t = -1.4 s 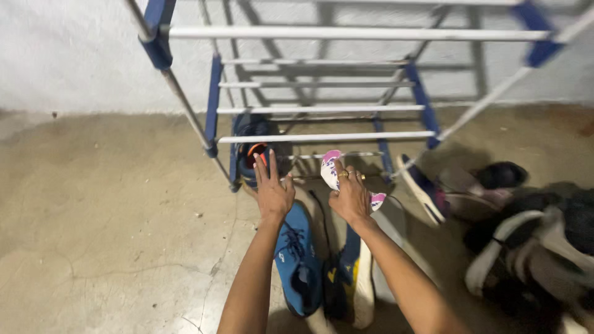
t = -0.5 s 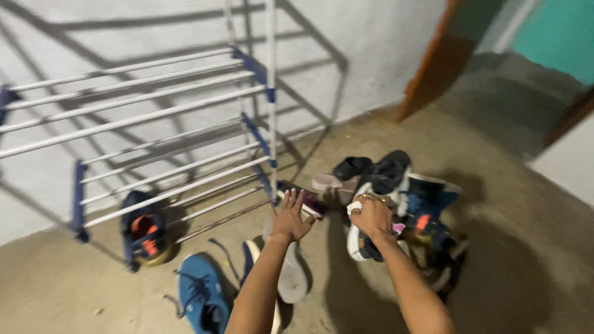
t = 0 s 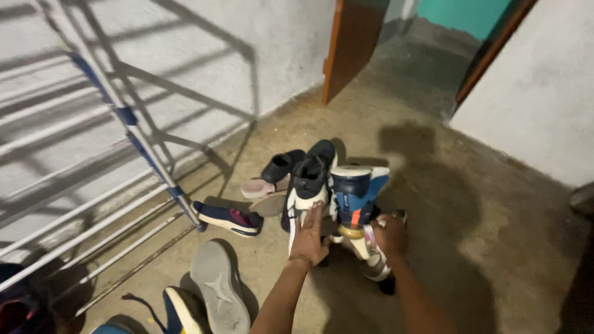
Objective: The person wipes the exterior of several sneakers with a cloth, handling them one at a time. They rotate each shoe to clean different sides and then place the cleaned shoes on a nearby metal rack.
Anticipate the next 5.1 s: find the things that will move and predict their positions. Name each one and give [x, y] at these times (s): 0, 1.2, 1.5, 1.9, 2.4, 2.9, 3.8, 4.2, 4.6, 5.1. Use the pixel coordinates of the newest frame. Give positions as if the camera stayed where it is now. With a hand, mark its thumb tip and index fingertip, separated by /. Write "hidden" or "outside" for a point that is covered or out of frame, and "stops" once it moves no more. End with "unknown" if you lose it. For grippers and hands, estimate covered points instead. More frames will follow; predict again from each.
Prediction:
pink and white cloth: [373, 236] [360, 254] [363, 243] [339, 233] [327, 232] [296, 253] [210, 298] [193, 331] outside [160, 307]
navy sneaker with orange heel tab: [354, 217] [361, 217] [355, 203] [327, 176] [311, 181] [268, 194] [110, 304] [93, 328] outside [86, 317]
teal-blue lace-up sneaker: [358, 186] [362, 184] [355, 135] [259, 92] [239, 236] [260, 260] stops
left hand: [330, 240]/[318, 202] [338, 186]/[339, 190] [332, 138]/[323, 128] [241, 84]/[211, 46] [260, 248]/[269, 244] [260, 213]/[229, 205] [107, 309]/[107, 311] outside outside outside/[111, 302]
right hand: [372, 220]/[377, 216] [352, 230]/[365, 212] [350, 217]/[360, 196] [332, 209]/[341, 185] [314, 214]/[325, 193] [283, 243]/[297, 220] [160, 285]/[188, 247] outside/[141, 273] [145, 297]/[149, 281] [163, 304]/[160, 281]

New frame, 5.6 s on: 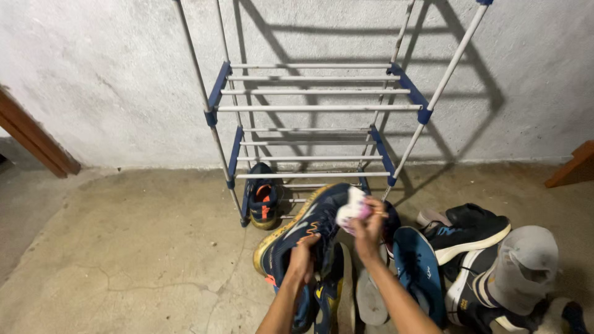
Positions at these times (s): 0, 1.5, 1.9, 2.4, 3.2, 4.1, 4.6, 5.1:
pink and white cloth: [354, 210] [304, 220] [304, 207] [331, 198] [384, 225] [349, 195] [324, 255] [328, 281]
navy sneaker with orange heel tab: [302, 232] [301, 240] [296, 235] [296, 236] [310, 234] [318, 210] [295, 187] [305, 220]
left hand: [317, 236]/[322, 236] [328, 243]/[330, 232] [323, 240]/[327, 236] [321, 238]/[323, 235] [308, 234]/[315, 228] [295, 211]/[312, 206] [265, 192]/[281, 182] [337, 227]/[319, 222]
right hand: [353, 219]/[363, 202] [328, 227]/[313, 221] [327, 218]/[316, 213] [352, 214]/[342, 206] [384, 219]/[386, 194] [337, 233]/[344, 208] [332, 265]/[330, 245] [334, 252]/[334, 231]

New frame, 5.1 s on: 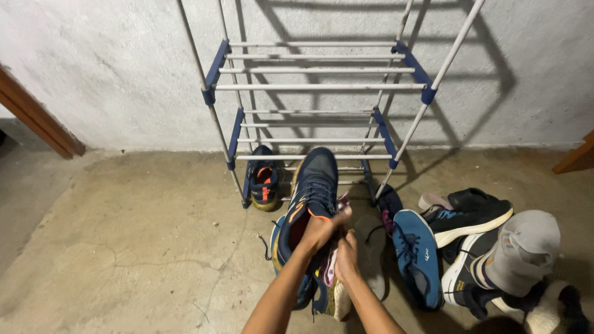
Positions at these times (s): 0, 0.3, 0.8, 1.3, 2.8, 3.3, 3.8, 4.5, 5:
pink and white cloth: [331, 264] [319, 201] [297, 199] [307, 219] [297, 204] [295, 200] [278, 197] [289, 216] [332, 233]
navy sneaker with orange heel tab: [310, 204] [322, 235] [298, 231] [294, 221] [305, 221] [289, 204] [277, 205] [270, 204] [276, 205]
left hand: [341, 211]/[324, 206] [305, 207]/[309, 216] [285, 210]/[299, 208] [277, 206]/[290, 204] [289, 204]/[298, 209] [273, 193]/[262, 197] [259, 201]/[255, 198] [247, 197]/[245, 195] [258, 204]/[247, 197]
right hand: [338, 237]/[339, 216] [343, 210]/[338, 188] [320, 219]/[312, 203] [332, 248]/[318, 232] [310, 236]/[296, 222] [307, 235]/[295, 217] [270, 228]/[283, 208] [273, 247]/[284, 229] [339, 234]/[337, 227]

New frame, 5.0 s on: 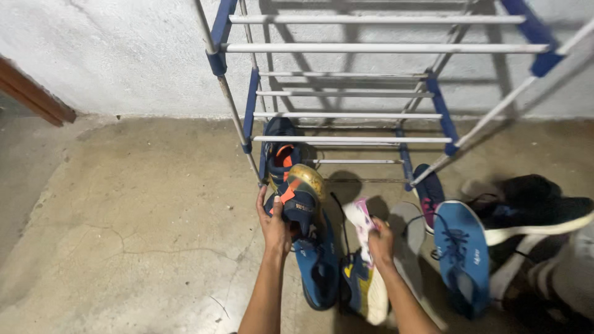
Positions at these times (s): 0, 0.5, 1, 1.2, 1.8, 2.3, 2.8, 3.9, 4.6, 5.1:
pink and white cloth: [359, 223] [330, 197] [348, 209] [350, 172] [332, 222] [308, 197] [301, 214] [306, 202] [307, 224] [323, 239]
navy sneaker with orange heel tab: [300, 199] [315, 205] [313, 204] [307, 204] [300, 198] [295, 193] [279, 200] [287, 195] [282, 198] [284, 200]
left hand: [279, 199]/[265, 188] [310, 208]/[306, 197] [309, 210]/[296, 196] [309, 209]/[298, 193] [294, 203]/[279, 190] [289, 207]/[280, 192] [262, 204]/[255, 193] [275, 203]/[266, 192] [265, 202]/[257, 193] [260, 203]/[253, 195]
right hand: [368, 224]/[366, 216] [341, 209]/[339, 202] [374, 166]/[356, 174] [399, 130]/[368, 129] [331, 220]/[337, 194] [304, 213]/[308, 195] [301, 218]/[302, 207] [308, 217]/[311, 203] [302, 231]/[304, 222] [316, 258]/[322, 238]

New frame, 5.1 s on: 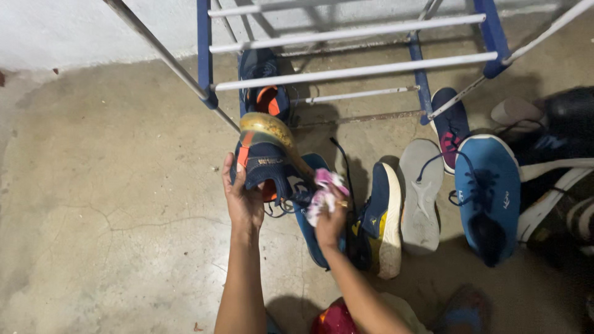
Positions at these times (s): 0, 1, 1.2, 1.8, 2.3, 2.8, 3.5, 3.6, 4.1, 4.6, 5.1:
pink and white cloth: [326, 192] [276, 160] [295, 166] [327, 199] [301, 166] [343, 149] [339, 200] [350, 225] [338, 187] [341, 172] [342, 166]
navy sneaker with orange heel tab: [271, 160] [264, 166] [264, 169] [265, 172] [288, 177] [314, 174] [319, 176] [319, 174] [321, 177] [320, 181] [317, 177]
left hand: [241, 170]/[232, 158] [248, 183]/[241, 169] [244, 183]/[237, 170] [235, 185]/[229, 169] [278, 183]/[283, 173] [321, 172]/[330, 166] [312, 175]/[321, 168] [310, 172]/[320, 165] [318, 172]/[323, 172] stops
right hand: [320, 213]/[325, 191] [273, 182]/[277, 156] [292, 184]/[297, 167] [324, 214]/[323, 194] [315, 188]/[308, 166] [344, 182]/[349, 149] [341, 218]/[345, 214] [354, 221]/[355, 216] [339, 202]/[342, 183] [347, 191]/[346, 173] [336, 188]/[342, 168]

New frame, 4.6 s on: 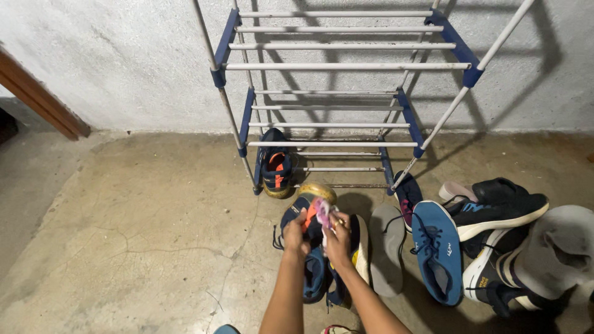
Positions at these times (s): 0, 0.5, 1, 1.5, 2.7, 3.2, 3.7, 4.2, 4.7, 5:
pink and white cloth: [323, 212] [323, 203] [318, 236] [344, 221] [314, 226] [290, 237] [300, 233] [297, 242] [315, 247] [303, 232]
navy sneaker with orange heel tab: [307, 213] [305, 211] [306, 214] [329, 247] [299, 239] [294, 236] [285, 242] [275, 244] [276, 246] [282, 249]
left hand: [305, 209]/[312, 209] [306, 209]/[311, 209] [301, 210]/[308, 209] [324, 228]/[322, 230] [275, 201]/[282, 221] [275, 197]/[280, 217] [264, 202]/[270, 224] [249, 205]/[254, 228] [248, 210]/[253, 232] [257, 211]/[263, 232]
right hand: [327, 227]/[327, 213] [318, 220]/[323, 205] [324, 248]/[319, 242] [346, 217]/[342, 211] [320, 232]/[310, 226] [303, 246]/[296, 246] [308, 239]/[303, 236] [302, 240]/[297, 235] [315, 241]/[313, 235] [296, 227]/[305, 223]

